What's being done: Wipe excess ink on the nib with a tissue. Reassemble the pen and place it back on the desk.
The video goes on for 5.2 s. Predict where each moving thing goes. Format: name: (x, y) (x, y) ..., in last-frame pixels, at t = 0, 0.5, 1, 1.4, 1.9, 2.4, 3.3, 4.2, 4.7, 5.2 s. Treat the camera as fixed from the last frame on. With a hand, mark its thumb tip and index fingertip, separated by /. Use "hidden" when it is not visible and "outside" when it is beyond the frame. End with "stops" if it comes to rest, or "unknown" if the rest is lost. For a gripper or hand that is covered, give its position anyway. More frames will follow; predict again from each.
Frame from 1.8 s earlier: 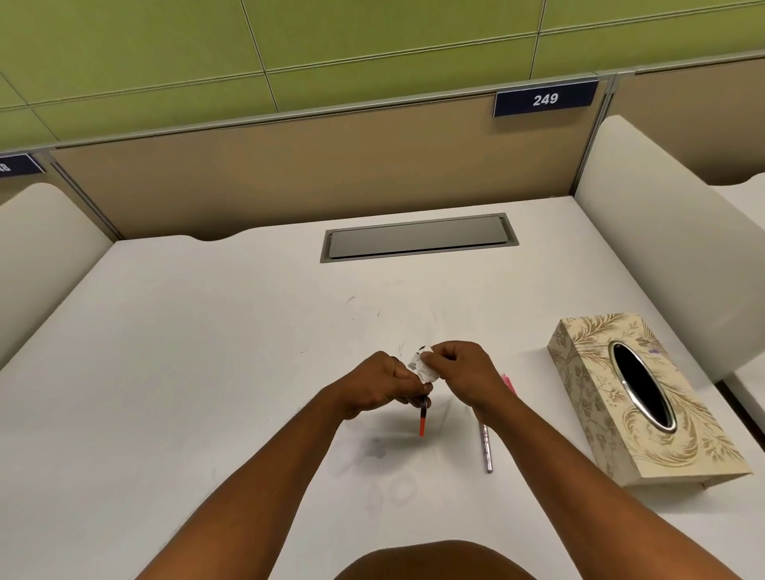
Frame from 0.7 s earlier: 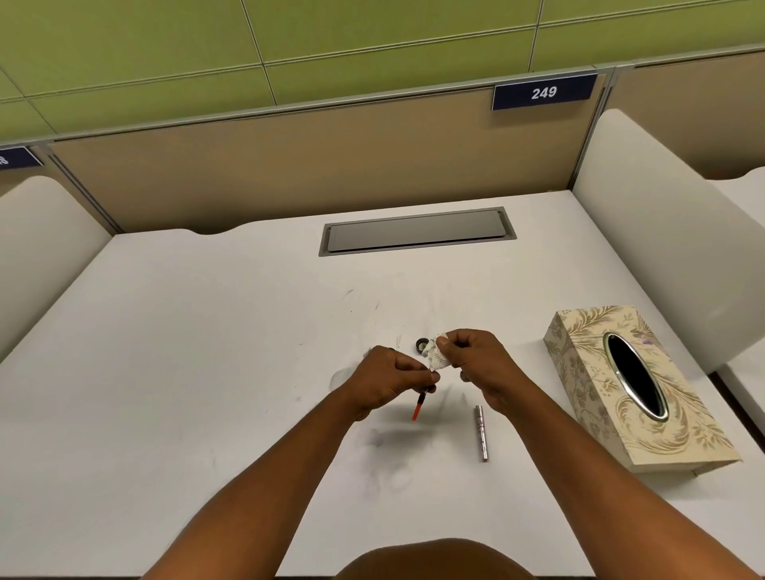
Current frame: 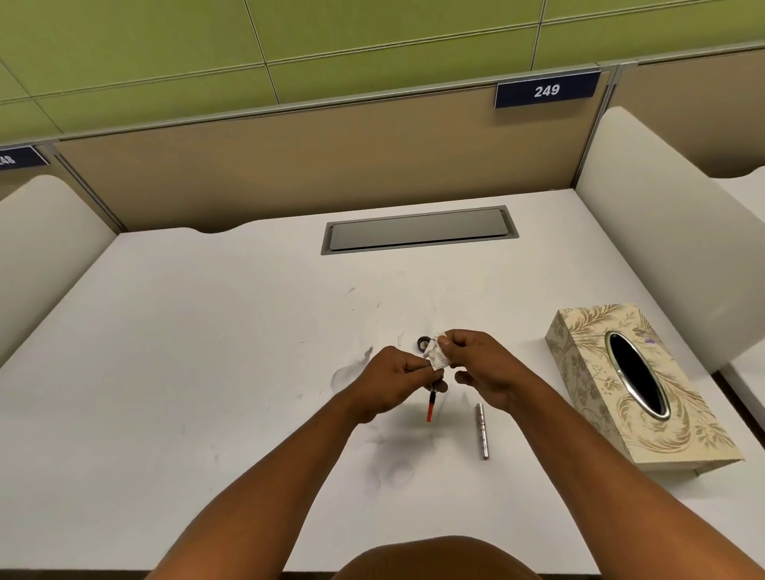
crumpled ink-stained white tissue: (436, 353) (443, 333) (424, 343) (403, 351) (395, 335) stops
pen nib section with red-tipped converter: (433, 392) (427, 379) (418, 363) (419, 369) (422, 365) (429, 362) (419, 340) stops
silver pen barrel: (483, 432) (483, 432) (483, 432) (483, 432) (483, 432) (479, 427) (448, 381) (444, 362) (444, 358) (439, 358)
left hand: (434, 373)/(440, 384) (427, 366)/(438, 374) (418, 352)/(432, 361) (416, 356)/(430, 359) (417, 352)/(431, 352) (425, 351)/(435, 350) (415, 334)/(426, 333) (433, 342)/(440, 340) (426, 339)/(434, 339) (426, 338)/(434, 337)
right hand: (437, 338)/(430, 352) (448, 323)/(438, 327) (441, 326)/(434, 328) (424, 341)/(419, 345) (461, 373)/(460, 385) (474, 431)/(492, 436) (458, 389)/(463, 395) (459, 369)/(457, 377) (455, 367)/(458, 364) (450, 366)/(453, 369)

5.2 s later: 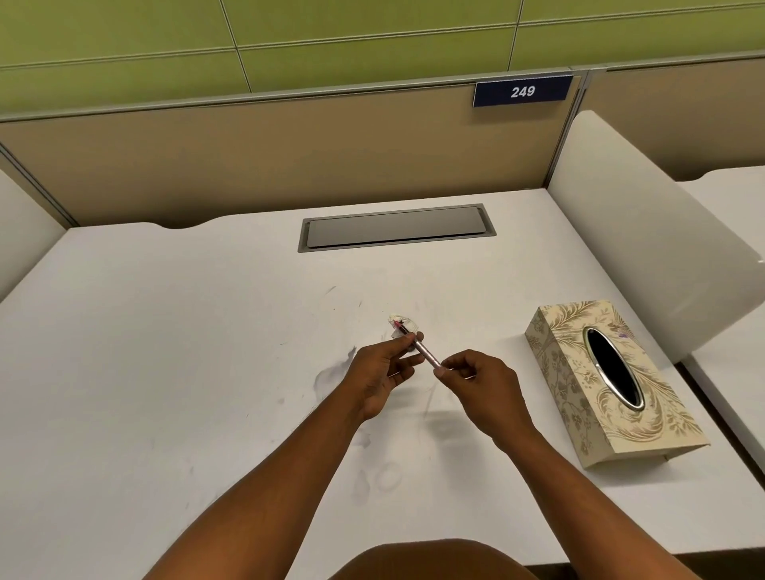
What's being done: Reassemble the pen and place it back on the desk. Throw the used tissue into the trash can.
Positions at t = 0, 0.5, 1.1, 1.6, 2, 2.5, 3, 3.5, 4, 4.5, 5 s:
crumpled ink-stained white tissue: (404, 326) (404, 326) (404, 326) (404, 326) (404, 326) (404, 326) (404, 326) (404, 326) (404, 326) (404, 326) (482, 414)
pen nib section with red-tipped converter: (411, 337) (411, 338) (413, 340) (414, 342) (418, 346) (421, 346) (450, 356) (467, 386) stops
silver pen barrel: (432, 359) (433, 362) (440, 372) (435, 367) (441, 373) (445, 382) (469, 396) (478, 419) (479, 421) (485, 435) (485, 435)
left hand: (414, 338)/(422, 337) (414, 339)/(422, 337) (418, 341)/(428, 342) (418, 344)/(426, 343) (422, 348)/(430, 347) (425, 349)/(439, 347) (417, 350)/(424, 353) (426, 362)/(431, 364) (425, 361)/(431, 362) (428, 372)/(439, 371) (420, 393)/(434, 391)
right hand: (440, 366)/(442, 369) (439, 369)/(441, 373) (447, 367)/(443, 372) (437, 368)/(441, 370) (450, 372)/(438, 388) (445, 379)/(435, 392) (470, 397)/(462, 405) (474, 418)/(479, 433) (472, 416)/(480, 435) (471, 395)/(471, 407) (435, 376)/(431, 377)

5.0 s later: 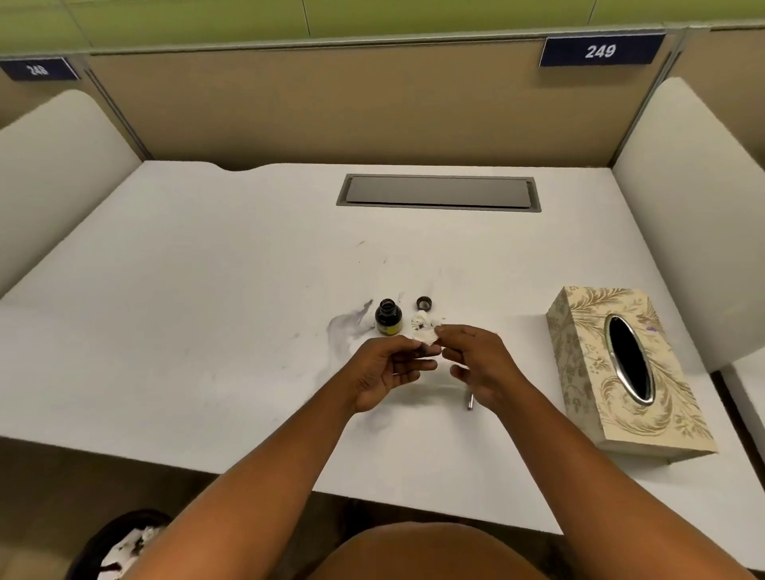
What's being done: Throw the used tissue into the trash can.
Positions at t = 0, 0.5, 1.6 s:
crumpled ink-stained white tissue: (423, 328) (312, 378) outside
left hand: (418, 344)/(432, 345) (327, 373)/(340, 372) outside
right hand: (437, 332)/(433, 333) (367, 338)/(367, 336) outside

